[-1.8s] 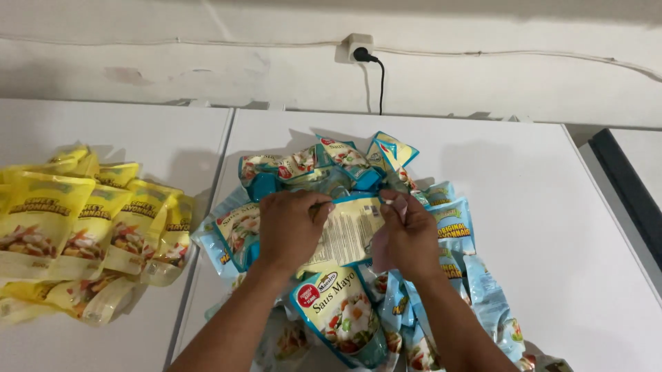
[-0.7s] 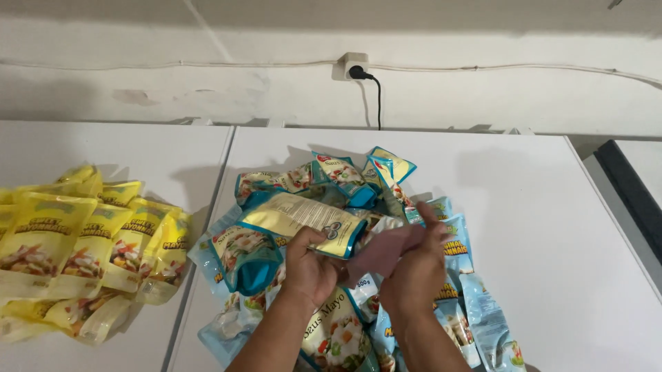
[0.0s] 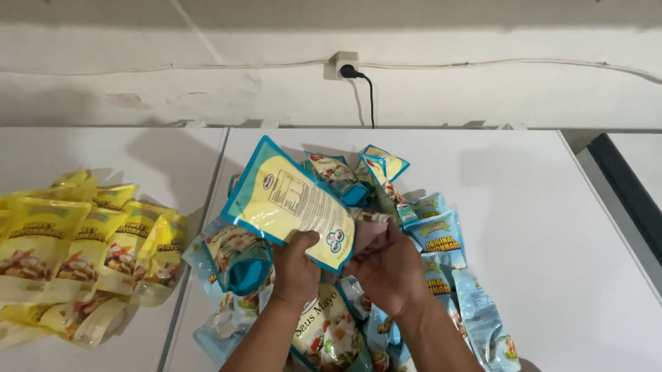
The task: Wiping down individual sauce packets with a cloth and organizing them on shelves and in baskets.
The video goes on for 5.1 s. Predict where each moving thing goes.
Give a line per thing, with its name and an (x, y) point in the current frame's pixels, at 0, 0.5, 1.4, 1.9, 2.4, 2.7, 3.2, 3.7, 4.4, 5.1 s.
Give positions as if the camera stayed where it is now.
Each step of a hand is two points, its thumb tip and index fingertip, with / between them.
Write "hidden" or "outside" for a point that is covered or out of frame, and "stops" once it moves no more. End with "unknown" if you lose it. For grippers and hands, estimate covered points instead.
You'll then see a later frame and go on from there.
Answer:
pink cloth: (369, 237) (383, 238) (355, 167) (370, 245) (387, 188) (350, 174) (367, 297) (373, 188) (364, 71) (377, 50)
teal Saus Mayo pouch: (293, 205) (318, 210) (359, 271) (341, 233) (318, 237) (354, 263) (336, 229) (368, 108) (365, 6) outside
left hand: (315, 239)/(314, 220) (326, 248)/(339, 228) (345, 270)/(351, 271) (324, 207)/(339, 210) (307, 219)/(324, 214) (344, 254)/(351, 239) (296, 186)/(336, 203) (350, 12)/(359, 23) outside (345, 9)/outside
right hand: (395, 222)/(364, 219) (360, 244)/(368, 217) (342, 211)/(337, 186) (330, 259)/(329, 233) (406, 212)/(392, 192) (349, 201)/(340, 181) (381, 238)/(382, 246) (389, 108)/(374, 111) outside outside

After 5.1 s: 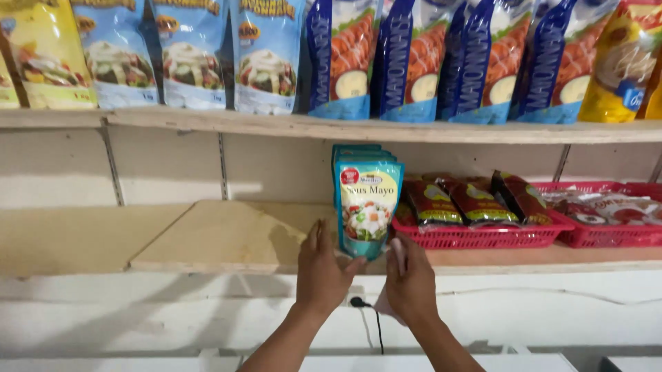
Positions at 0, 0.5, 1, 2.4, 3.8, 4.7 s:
pink cloth: (389, 295) outside outside outside outside outside
left hand: (364, 267)/(328, 227) outside outside outside outside outside
right hand: (390, 255)/(398, 233) outside outside outside outside outside

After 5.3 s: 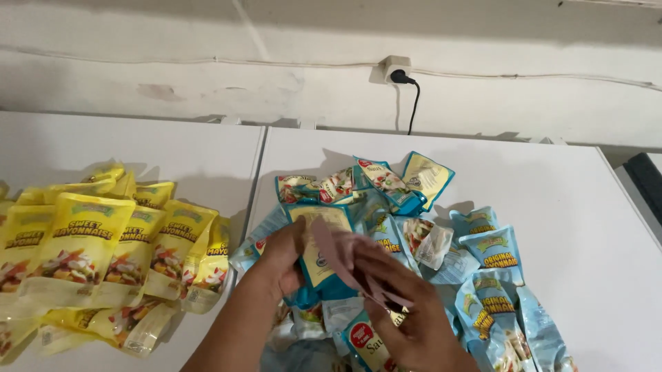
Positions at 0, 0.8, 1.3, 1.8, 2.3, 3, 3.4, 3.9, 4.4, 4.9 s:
pink cloth: (343, 256) (302, 225) (309, 274) (327, 214) hidden hidden hidden (378, 5) outside outside
teal Saus Mayo pouch: (323, 251) (324, 229) (321, 223) (320, 243) (372, 244) (386, 181) (390, 3) outside outside outside
left hand: (308, 215)/(329, 220) (306, 213)/(344, 204) (300, 214)/(338, 201) (309, 217)/(341, 212) (351, 208)/(317, 193) (357, 66)/(366, 80) outside outside outside outside
right hand: (370, 304)/(356, 263) (353, 286)/(330, 251) (356, 291)/(335, 263) (319, 278)/(309, 241) (401, 232)/(372, 224) (435, 186)/(423, 177) outside outside (323, 12)/outside (323, 29)/outside

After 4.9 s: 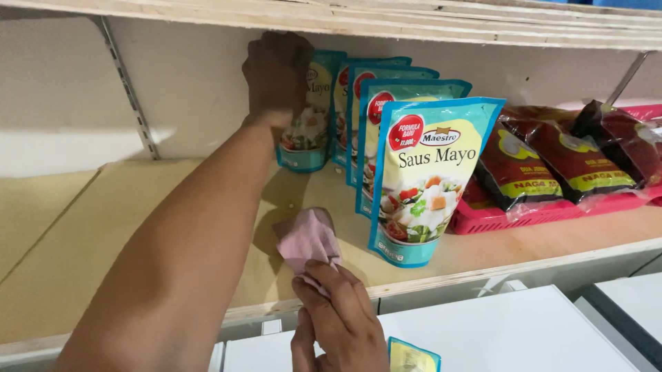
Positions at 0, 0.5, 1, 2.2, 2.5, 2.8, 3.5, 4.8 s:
pink cloth: (308, 241) (313, 255) (312, 256) outside outside outside outside outside
teal Saus Mayo pouch: (310, 114) (308, 134) (304, 130) hidden hidden hidden hidden hidden
left hand: (304, 54)/(306, 49) (313, 168)/(291, 161) (305, 174)/(291, 152) outside outside outside/(382, 368) outside outside
right hand: (310, 316)/(298, 285) (314, 320)/(308, 295) (323, 323)/(309, 298) outside outside outside outside outside

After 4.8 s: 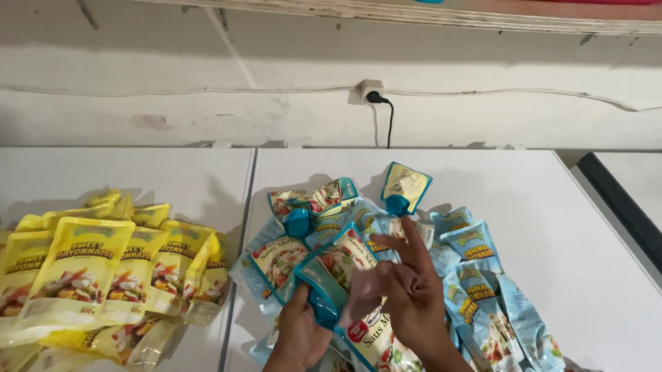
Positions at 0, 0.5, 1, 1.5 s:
pink cloth: (370, 289) (368, 229) (391, 246) (414, 264)
teal Saus Mayo pouch: (337, 273) (338, 275) (362, 268) (338, 286)
left hand: (305, 276)/(324, 256) (327, 278)/(330, 247) (342, 291)/(342, 262) (335, 275)/(340, 258)
right hand: (386, 269)/(405, 220) (342, 285)/(342, 248) (385, 266)/(367, 253) (408, 256)/(415, 222)

